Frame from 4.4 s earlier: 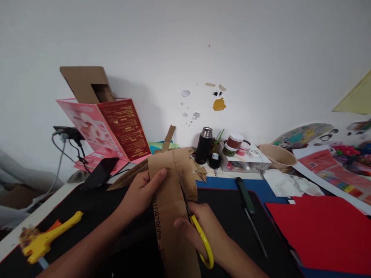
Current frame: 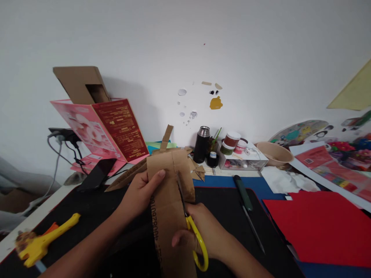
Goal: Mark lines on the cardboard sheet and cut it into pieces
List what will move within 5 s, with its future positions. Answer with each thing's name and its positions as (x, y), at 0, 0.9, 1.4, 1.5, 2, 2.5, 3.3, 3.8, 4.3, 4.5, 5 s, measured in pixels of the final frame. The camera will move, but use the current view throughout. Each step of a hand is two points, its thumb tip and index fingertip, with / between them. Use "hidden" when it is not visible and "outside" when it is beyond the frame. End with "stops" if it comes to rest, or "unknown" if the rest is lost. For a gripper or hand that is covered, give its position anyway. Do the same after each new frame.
left hand: (168, 172)/(167, 185) (171, 174)/(168, 190) (171, 173)/(169, 189) (168, 171)/(168, 184) (168, 171)/(166, 185) (171, 175)/(165, 193) (172, 175)/(164, 194) (172, 175)/(165, 193) (173, 174)/(170, 191) stops
right hand: (162, 249)/(170, 231) (172, 229)/(167, 233) (168, 227)/(171, 231) (168, 224)/(175, 232) (171, 221)/(181, 231) (171, 219)/(185, 234) (172, 217)/(183, 231) (172, 216)/(180, 229) (173, 213)/(181, 228) (174, 210)/(179, 226) (171, 210)/(175, 224)

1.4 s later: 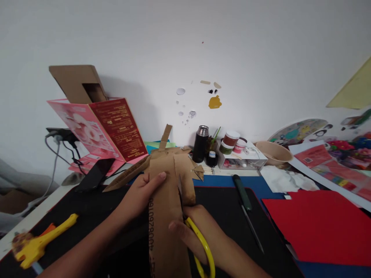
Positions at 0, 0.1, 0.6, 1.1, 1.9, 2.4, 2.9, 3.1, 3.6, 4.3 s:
right hand: (165, 228)/(169, 231) (166, 225)/(173, 232) (168, 221)/(180, 232) (169, 219)/(184, 234) (169, 217)/(182, 231) (170, 216)/(179, 230) (171, 213)/(179, 228) (172, 211)/(177, 226) (169, 210)/(173, 224) (172, 211)/(174, 230)

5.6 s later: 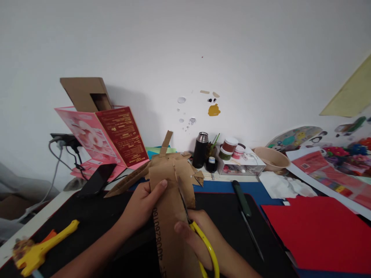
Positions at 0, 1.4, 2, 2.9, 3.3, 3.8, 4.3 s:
right hand: (174, 226)/(171, 240) (171, 224)/(171, 234) (173, 221)/(170, 233) (174, 217)/(168, 233) (174, 217)/(165, 230) (174, 218)/(165, 232) (174, 218)/(165, 237)

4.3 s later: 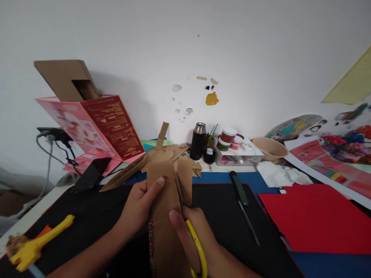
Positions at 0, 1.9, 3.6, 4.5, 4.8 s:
scissors with yellow and red handles: (187, 222) (199, 199) (214, 188) (207, 192) (204, 197)
wide printed cardboard sheet: (165, 216) (142, 215) (144, 161) (165, 154) (166, 155)
freshly cut cardboard strip: hidden (175, 181) (192, 188) (186, 191) (185, 195)
left hand: (171, 180)/(166, 193) (155, 166)/(159, 172) (124, 155)/(127, 157) (155, 158)/(160, 155) (172, 165)/(174, 164)
right hand: (169, 211)/(162, 228) (188, 183)/(183, 190) (207, 170)/(206, 188) (200, 174)/(199, 187) (194, 179)/(195, 191)

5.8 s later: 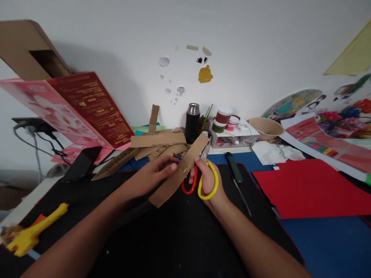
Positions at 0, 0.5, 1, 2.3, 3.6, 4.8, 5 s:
scissors with yellow and red handles: (201, 170) (202, 169) (200, 171) (202, 167) (190, 176) (183, 185) (180, 189)
freshly cut cardboard strip: (180, 171) (182, 164) (178, 169) (177, 157) (157, 164) (160, 164) (160, 164)
left hand: (181, 165)/(182, 166) (176, 173)/(168, 179) (174, 175)/(174, 179) (162, 166)/(161, 165) (157, 152)/(155, 162) (160, 152)/(158, 160) (161, 152)/(158, 160)
right hand: (194, 154)/(194, 169) (194, 153)/(194, 169) (191, 156)/(193, 167) (198, 150)/(196, 167) (181, 161)/(176, 170) (173, 176)/(171, 186) (169, 184)/(170, 190)

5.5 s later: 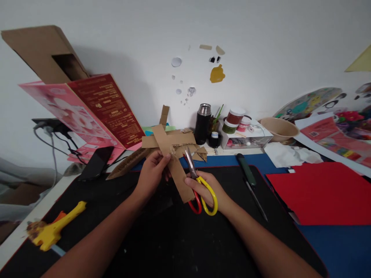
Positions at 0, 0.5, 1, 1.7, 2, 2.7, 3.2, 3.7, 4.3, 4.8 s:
scissors with yellow and red handles: (199, 185) (202, 182) (205, 181) (207, 176) (203, 180) (215, 169) (219, 167) (218, 165) (216, 167) (219, 166)
freshly cut cardboard strip: (173, 163) (176, 162) (171, 158) (167, 154) (164, 156) (177, 150) (186, 142) (185, 142) (182, 145) (186, 142)
long dark cardboard strip: (128, 164) (128, 164) (128, 164) (128, 164) (128, 164) (128, 164) (132, 158) (127, 163) (143, 168) (184, 190)
left hand: (174, 153)/(169, 159) (174, 159)/(180, 154) (169, 158)/(173, 150) (157, 146)/(159, 142) (158, 145)/(157, 150) (160, 145)/(161, 150) (135, 160)/(134, 154) (118, 170)/(117, 172) (130, 178)/(133, 179) (173, 211)/(174, 212)
right hand: (183, 180)/(184, 183) (185, 180)/(188, 184) (189, 172)/(191, 177) (195, 164)/(193, 172) (190, 170)/(187, 171) (203, 158)/(206, 169) (209, 155)/(210, 169) (209, 155)/(210, 168) (206, 156)/(208, 169) (209, 154)/(210, 169)

